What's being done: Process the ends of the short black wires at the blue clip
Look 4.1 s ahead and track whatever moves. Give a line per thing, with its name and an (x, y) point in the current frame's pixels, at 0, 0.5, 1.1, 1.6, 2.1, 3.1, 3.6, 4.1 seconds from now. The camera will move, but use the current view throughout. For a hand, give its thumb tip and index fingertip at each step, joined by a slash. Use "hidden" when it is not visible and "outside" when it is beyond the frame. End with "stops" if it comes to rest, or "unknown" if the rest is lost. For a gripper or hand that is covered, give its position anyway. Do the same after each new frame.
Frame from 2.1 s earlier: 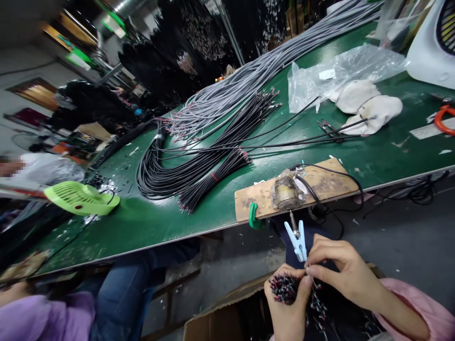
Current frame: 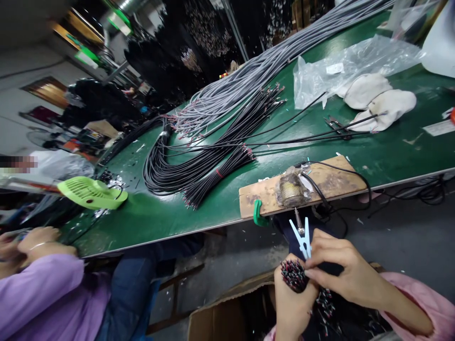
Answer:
bundle of short black wires: (294, 276) (282, 282) (286, 281) (278, 284) (281, 277) (288, 283) (290, 283) (285, 281)
left hand: (315, 271)/(309, 275) (304, 269)/(301, 275) (308, 271)/(306, 279) (308, 271)/(304, 274) (309, 267)/(305, 270) (311, 275)/(306, 283) (312, 275)/(310, 283) (307, 273)/(307, 283)
right hand: (306, 271)/(306, 274) (312, 260)/(314, 272) (311, 266)/(302, 265) (305, 223)/(286, 232) (312, 213)/(297, 231) (315, 260)/(315, 268) (318, 263)/(316, 272) (315, 264)/(311, 268)

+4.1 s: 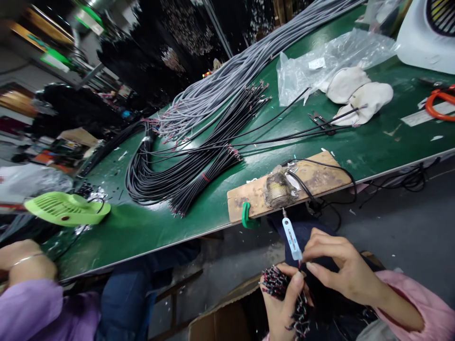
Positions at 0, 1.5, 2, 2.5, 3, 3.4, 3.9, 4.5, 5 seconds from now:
bundle of short black wires: (277, 283) (269, 290) (273, 281) (283, 279) (284, 276) (279, 284) (273, 296) (270, 281) (287, 277)
left hand: (298, 273)/(299, 282) (298, 280)/(294, 280) (297, 271)/(292, 272) (307, 272)/(304, 277) (310, 273)/(301, 274) (305, 277)/(298, 283) (302, 282)/(299, 286) (300, 261)/(298, 268) (310, 271)/(300, 273)
right hand: (306, 262)/(302, 267) (286, 224)/(283, 240) (303, 213)/(292, 236) (296, 266)/(299, 266) (295, 265)/(304, 275) (297, 266)/(303, 277) (296, 236)/(300, 251) (296, 217)/(286, 242) (295, 276)/(301, 276)

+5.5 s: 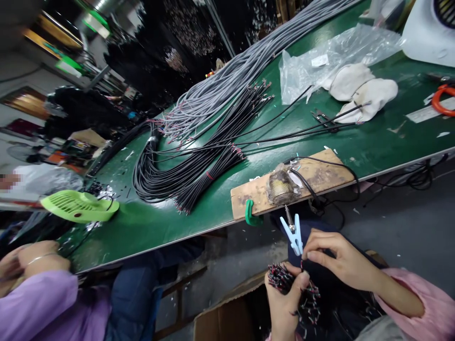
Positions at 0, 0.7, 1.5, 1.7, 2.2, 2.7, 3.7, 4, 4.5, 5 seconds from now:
bundle of short black wires: (282, 279) (279, 280) (273, 291) (270, 289) (273, 275) (294, 278) (287, 280) (285, 282) (275, 277) (276, 282)
left hand: (303, 272)/(295, 277) (300, 267)/(299, 281) (306, 282)/(303, 283) (302, 271)/(298, 272) (300, 262)/(297, 267) (311, 270)/(299, 263) (306, 266)/(306, 270) (312, 270)/(311, 275) (303, 263)/(300, 264) (302, 274)/(302, 276)
right hand: (304, 254)/(303, 264) (308, 261)/(306, 269) (300, 232)/(288, 248) (295, 221)/(276, 233) (305, 211)/(293, 230) (299, 257)/(304, 267) (306, 258)/(307, 268) (301, 242)/(307, 253) (291, 224)/(294, 236) (306, 237)/(300, 247)

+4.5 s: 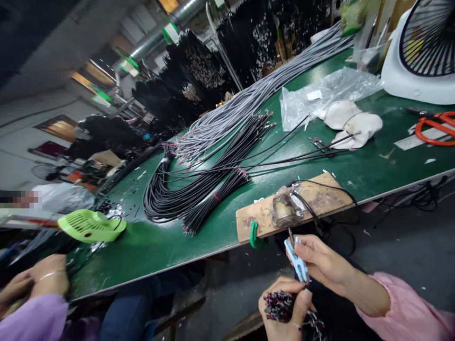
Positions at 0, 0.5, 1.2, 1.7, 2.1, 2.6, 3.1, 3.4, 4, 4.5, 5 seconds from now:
bundle of short black wires: (280, 306) (281, 312) (275, 323) (279, 304) (286, 308) (287, 308) (290, 313) (288, 310) (281, 318) (280, 303) (293, 305)
left hand: (308, 291)/(305, 292) (308, 304)/(309, 306) (307, 306)/(305, 306) (305, 288)/(304, 291) (308, 295)/(312, 312) (308, 295)/(306, 306) (312, 300)/(312, 309) (311, 296)/(308, 301) (309, 308)/(305, 308) (308, 290)/(303, 291) (311, 292)/(308, 303)
right hand: (294, 248)/(298, 261) (310, 262)/(305, 274) (298, 245)/(297, 265) (299, 235)/(289, 261) (307, 267)/(312, 274) (309, 282)/(314, 296) (306, 285)/(312, 299) (309, 284)/(312, 296) (300, 250)/(305, 265) (298, 237)/(287, 263) (306, 292)/(309, 294)

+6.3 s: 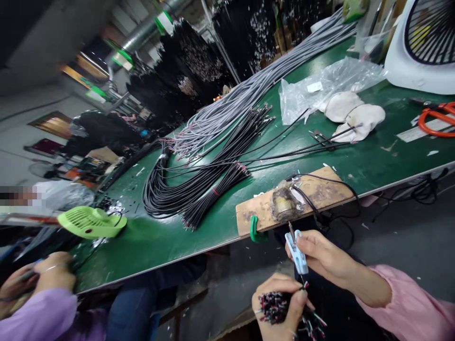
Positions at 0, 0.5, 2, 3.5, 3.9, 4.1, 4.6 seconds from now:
bundle of short black wires: (275, 307) (280, 302) (290, 302) (295, 298) (296, 298) (301, 297) (301, 298)
left hand: (305, 291)/(301, 294) (306, 289)/(306, 296) (310, 294)/(308, 295) (314, 287)/(312, 299) (315, 286)/(312, 298) (320, 286)/(311, 284) (319, 285)/(319, 290)
right hand: (293, 239)/(291, 257) (307, 236)/(301, 254) (311, 280)/(313, 290) (315, 280)/(315, 291) (316, 283)/(321, 294) (308, 285)/(310, 289) (306, 274)/(313, 284)

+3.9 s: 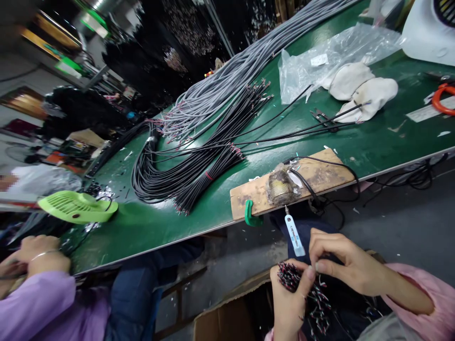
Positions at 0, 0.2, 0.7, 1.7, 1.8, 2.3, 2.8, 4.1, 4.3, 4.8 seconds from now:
bundle of short black wires: (290, 277) (296, 277) (296, 277) (281, 282) (281, 282) (274, 289) (277, 277) (286, 276) (284, 279) (276, 273)
left hand: (310, 266)/(305, 276) (315, 266)/(305, 264) (314, 265)/(312, 269) (296, 265)/(299, 274) (297, 265)/(298, 273) (299, 275)/(299, 278) (299, 266)/(300, 268) (306, 266)/(300, 274) (305, 268)/(305, 276) (300, 262)/(296, 264)
right hand: (311, 264)/(315, 273) (303, 266)/(305, 270) (301, 256)/(308, 265) (307, 261)/(308, 268) (302, 265)/(301, 263) (290, 219)/(288, 236) (303, 210)/(292, 229) (305, 255)/(306, 264) (304, 257)/(307, 264) (292, 219)/(289, 237)

